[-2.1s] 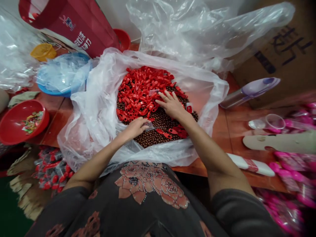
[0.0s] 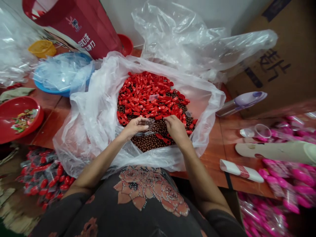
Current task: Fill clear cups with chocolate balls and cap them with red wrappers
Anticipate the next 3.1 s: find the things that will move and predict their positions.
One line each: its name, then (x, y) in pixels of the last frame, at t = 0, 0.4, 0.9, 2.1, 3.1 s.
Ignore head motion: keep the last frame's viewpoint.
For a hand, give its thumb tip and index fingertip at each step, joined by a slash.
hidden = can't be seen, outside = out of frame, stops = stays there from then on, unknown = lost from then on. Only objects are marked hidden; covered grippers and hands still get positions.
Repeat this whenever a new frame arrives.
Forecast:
small clear plastic cup: (150, 122) (147, 123) (151, 128) (152, 130) (151, 141)
red wrapper cap: hidden (157, 117) (159, 123) (156, 128) (153, 132)
left hand: (150, 128)/(150, 122) (148, 127)/(147, 120) (155, 133)/(155, 127) (157, 134)/(158, 123) (151, 123)/(157, 123)
right hand: (166, 120)/(161, 119) (159, 120)/(157, 119) (161, 126)/(158, 118) (160, 132)/(155, 126) (148, 144)/(151, 126)

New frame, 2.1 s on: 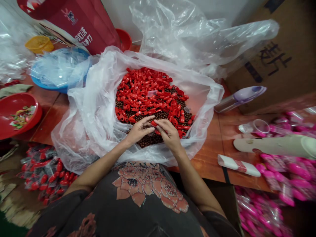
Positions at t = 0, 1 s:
small clear plastic cup: (150, 125) (149, 136)
left hand: (155, 129)/(156, 118) (149, 118)/(155, 119)
right hand: (158, 127)/(153, 121) (146, 139)/(149, 121)

